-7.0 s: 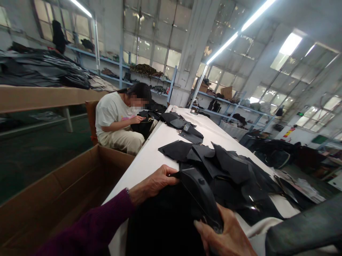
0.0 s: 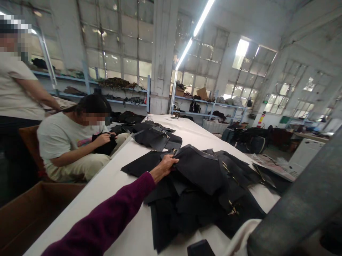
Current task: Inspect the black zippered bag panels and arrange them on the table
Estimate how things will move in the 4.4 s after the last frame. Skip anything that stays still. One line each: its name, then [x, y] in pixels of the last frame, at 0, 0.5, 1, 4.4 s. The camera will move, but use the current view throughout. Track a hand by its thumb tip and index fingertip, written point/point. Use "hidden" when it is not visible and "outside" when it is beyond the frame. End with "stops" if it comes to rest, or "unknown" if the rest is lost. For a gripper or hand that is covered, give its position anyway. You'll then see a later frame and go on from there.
black handheld detector: hidden hidden [157, 214] [170, 251]
black zippered bag panel: [199, 169] [167, 209] [160, 205] outside
left hand: [182, 160]/[179, 159] [146, 221]/[151, 212] [143, 218]/[150, 183] [144, 228]/[160, 215]

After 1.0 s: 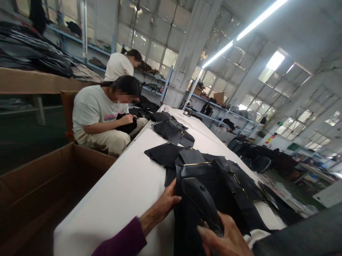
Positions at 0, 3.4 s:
black handheld detector: [202, 203] [226, 233]
black zippered bag panel: [198, 196] [186, 254]
left hand: [185, 202]/[186, 175] [197, 210]/[202, 204]
right hand: [197, 222]/[199, 225] outside

